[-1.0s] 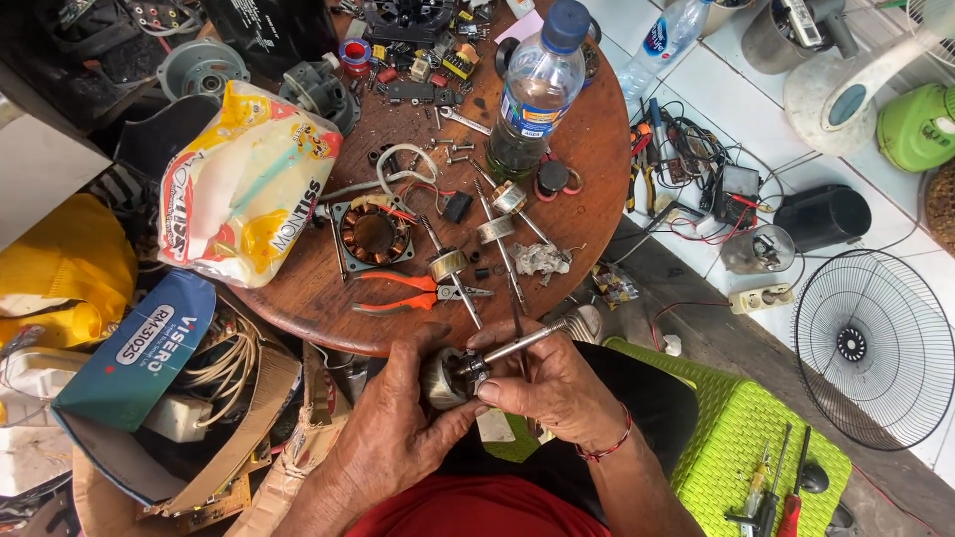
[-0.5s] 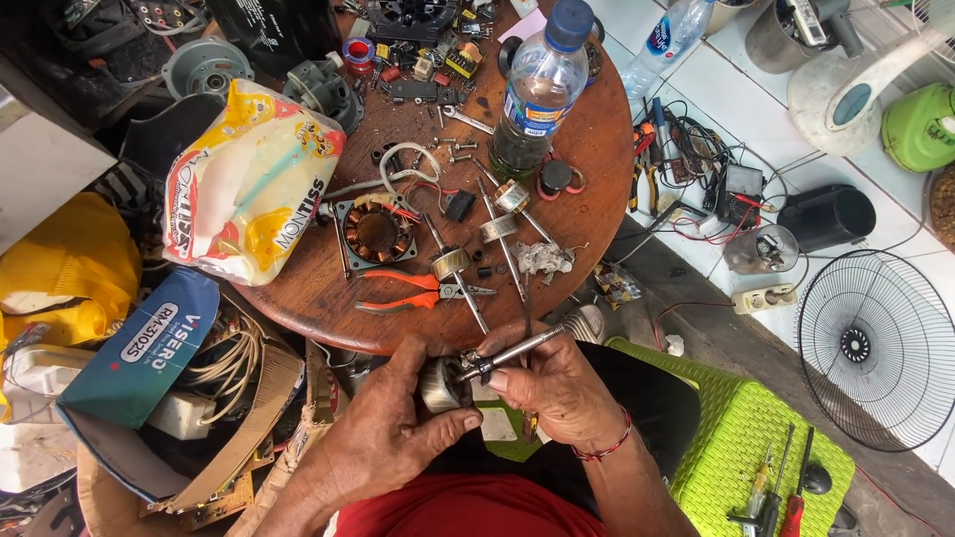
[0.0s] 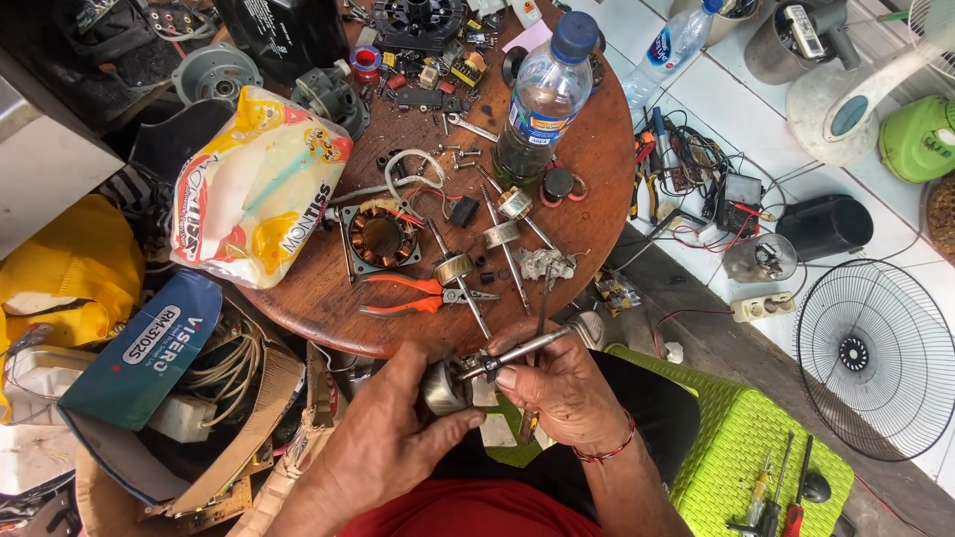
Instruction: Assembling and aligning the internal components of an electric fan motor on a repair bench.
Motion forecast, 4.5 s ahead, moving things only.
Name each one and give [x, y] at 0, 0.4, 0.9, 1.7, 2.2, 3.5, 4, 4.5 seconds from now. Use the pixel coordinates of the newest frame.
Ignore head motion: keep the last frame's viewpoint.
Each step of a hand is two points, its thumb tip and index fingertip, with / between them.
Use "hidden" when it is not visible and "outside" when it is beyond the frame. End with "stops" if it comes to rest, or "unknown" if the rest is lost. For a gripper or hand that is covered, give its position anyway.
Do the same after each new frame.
metal motor rotor with long shaft: [446, 386] [427, 384] [417, 383] [351, 266] [389, 185] hidden hidden hidden
small black shaft bushing: [486, 365] [520, 342] [509, 334] [526, 345] [555, 405] [607, 412] [556, 426] [575, 425]
thin screwdriver with amber handle: [536, 362] [564, 350] [558, 340] [576, 355] [607, 408] [655, 409] [605, 434] [623, 444]
brass-toned rotor with steel shaft: [454, 268] [454, 268] [454, 268] [454, 268] [454, 268] [454, 268] [454, 268] [467, 249]
left hand: [476, 419]/[448, 365] [455, 411]/[431, 353] [445, 418]/[431, 365] [381, 291]/[347, 238] [426, 220]/[403, 173] [586, 432]/[580, 416] [461, 293]/[437, 245] [472, 261]/[457, 240]
right hand: [504, 377]/[497, 354] [527, 353]/[522, 329] [519, 343]/[508, 325] [537, 351]/[524, 333] [568, 417]/[559, 394] [618, 419]/[611, 398] [567, 435]/[560, 414] [584, 438]/[579, 413]

